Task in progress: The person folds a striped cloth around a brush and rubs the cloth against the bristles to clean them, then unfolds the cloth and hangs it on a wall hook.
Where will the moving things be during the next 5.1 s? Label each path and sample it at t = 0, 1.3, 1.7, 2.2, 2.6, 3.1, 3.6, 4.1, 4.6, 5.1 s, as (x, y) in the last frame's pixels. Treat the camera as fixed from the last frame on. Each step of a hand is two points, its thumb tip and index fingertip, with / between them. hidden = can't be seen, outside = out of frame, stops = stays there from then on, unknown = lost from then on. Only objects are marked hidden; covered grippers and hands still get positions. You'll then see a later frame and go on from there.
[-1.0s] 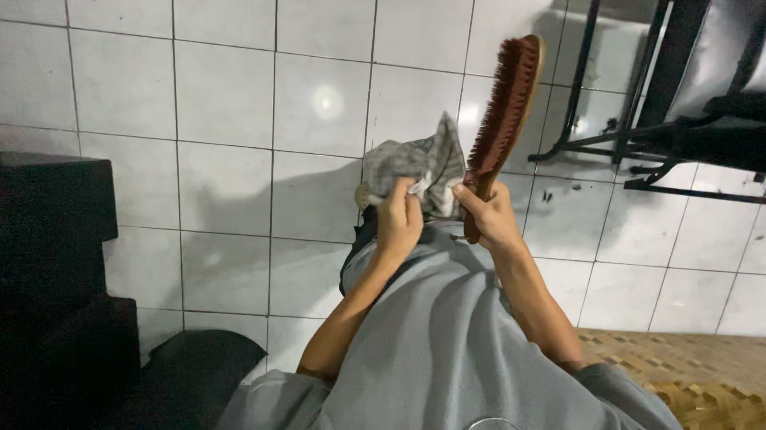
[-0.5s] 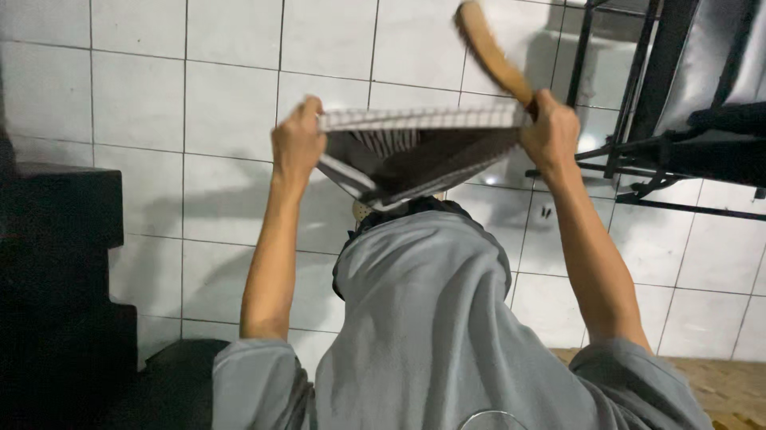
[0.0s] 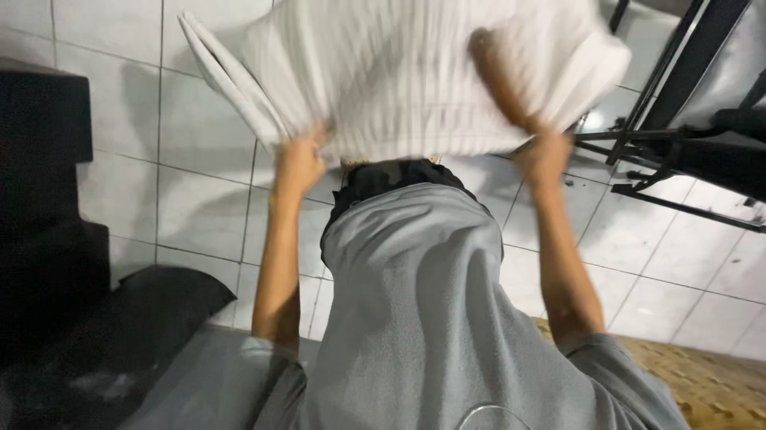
wooden brush with reddish-brown bristles: (504, 86) (673, 58) (442, 168) (658, 107) (598, 29) (563, 56) (601, 143) (629, 173) (626, 191) (517, 176)
striped cloth: (407, 78) (409, 110) (391, 105) (420, 142) (434, 124) (426, 146) (428, 161) (419, 162) (424, 154) (420, 149)
left hand: (323, 158)/(312, 131) (257, 128)/(230, 97) (353, 187)/(346, 172) (379, 153)/(346, 115) (396, 148)/(367, 123) (360, 160)/(356, 121) (329, 181)/(323, 169) (309, 160)/(311, 152) (333, 166)/(332, 159) (339, 167)/(334, 150)
right hand: (538, 143)/(540, 120) (599, 72)/(591, 46) (481, 187)/(475, 175) (554, 157)/(553, 126) (515, 146)/(541, 112) (503, 129)/(514, 124) (566, 223)/(565, 209) (525, 233)/(526, 204) (554, 191)/(544, 192) (541, 219)/(539, 203)

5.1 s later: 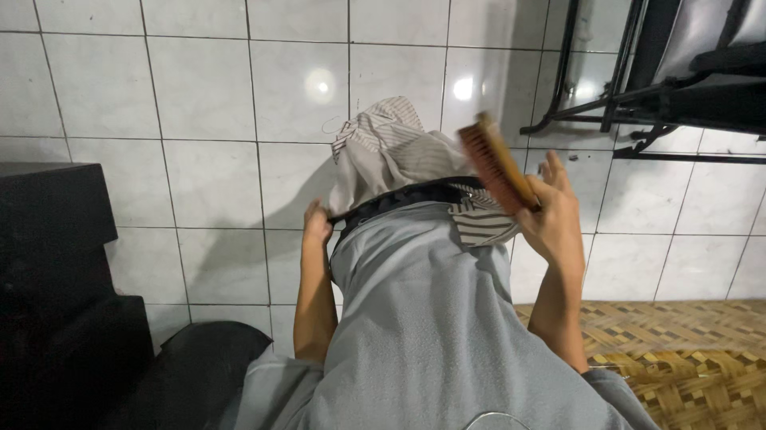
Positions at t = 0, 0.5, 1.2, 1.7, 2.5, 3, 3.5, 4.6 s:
wooden brush with reddish-brown bristles: (500, 171) (539, 173) (591, 135) (699, 83) (509, 141) (691, 95) (641, 48) (435, 131)
striped cloth: (405, 165) (408, 148) (421, 146) (503, 140) (439, 100) (502, 151) (492, 124) (369, 185)
left hand: (335, 197)/(327, 183) (414, 170)/(395, 133) (462, 160)/(461, 134) (453, 170)/(456, 169) (435, 49)/(390, 8) (414, 166)/(429, 145) (385, 126)/(380, 105) (326, 214)/(330, 189)
right hand: (534, 207)/(528, 192) (470, 188)/(473, 170) (496, 164)/(502, 155) (643, 84)/(645, 97) (477, 175)/(474, 165) (599, 135)/(595, 125) (622, 101)/(635, 96) (427, 161)/(420, 147)

